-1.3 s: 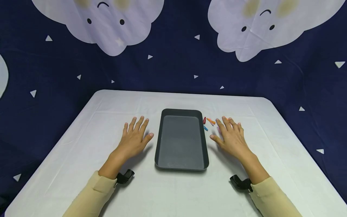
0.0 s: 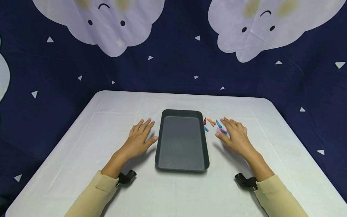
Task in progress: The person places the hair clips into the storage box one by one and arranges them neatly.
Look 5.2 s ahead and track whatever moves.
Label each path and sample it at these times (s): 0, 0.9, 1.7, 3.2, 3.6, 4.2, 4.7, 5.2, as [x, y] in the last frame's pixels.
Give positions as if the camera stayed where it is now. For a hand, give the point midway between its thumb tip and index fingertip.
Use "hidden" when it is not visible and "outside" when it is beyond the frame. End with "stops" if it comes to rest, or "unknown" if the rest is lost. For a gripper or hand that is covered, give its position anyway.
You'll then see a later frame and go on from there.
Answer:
left hand: [156, 130] [158, 133] [160, 133] stops

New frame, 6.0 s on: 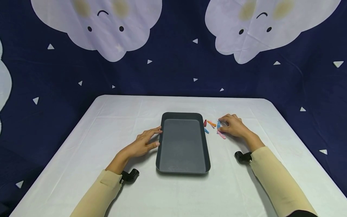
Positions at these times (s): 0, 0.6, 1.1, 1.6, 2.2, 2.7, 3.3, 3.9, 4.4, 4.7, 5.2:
blue hair clip: [219, 125] [214, 122] [204, 121] [193, 122] [182, 123] [174, 124] [168, 125] [167, 129] [165, 131] stops
right hand: [219, 125] [214, 122] [204, 121] [194, 122] [182, 123] [174, 124] [168, 126] [166, 129] [164, 132] stops

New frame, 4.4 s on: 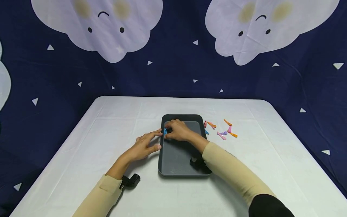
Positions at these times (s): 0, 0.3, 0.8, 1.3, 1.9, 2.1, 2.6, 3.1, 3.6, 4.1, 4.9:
right hand: [164, 133] [164, 133] [164, 133] [164, 134] [164, 134] [164, 133] [166, 132] [171, 128] [179, 124] [191, 122] [207, 125]

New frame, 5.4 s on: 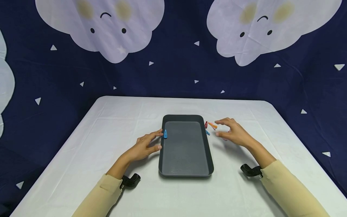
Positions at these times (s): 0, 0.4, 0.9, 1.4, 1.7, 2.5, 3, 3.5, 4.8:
right hand: [216, 128] [222, 131] [226, 134] [227, 135] [225, 135] [220, 135] [222, 136] stops

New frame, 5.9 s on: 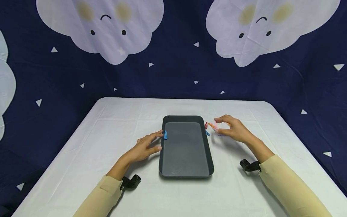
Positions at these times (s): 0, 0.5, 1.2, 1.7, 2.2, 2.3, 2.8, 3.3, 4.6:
light pink hair clip: [216, 125] [205, 121] [189, 118] [179, 118] [173, 122] [172, 123] [170, 127] [169, 131] [169, 134]
right hand: [216, 126] [205, 121] [189, 118] [178, 118] [173, 122] [172, 123] [169, 127] [168, 130] [168, 134]

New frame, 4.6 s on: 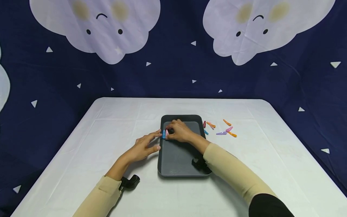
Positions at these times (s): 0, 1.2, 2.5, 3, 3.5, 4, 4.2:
right hand: [166, 134] [165, 134] [175, 122] [189, 118] [205, 120] [217, 121] [221, 121]

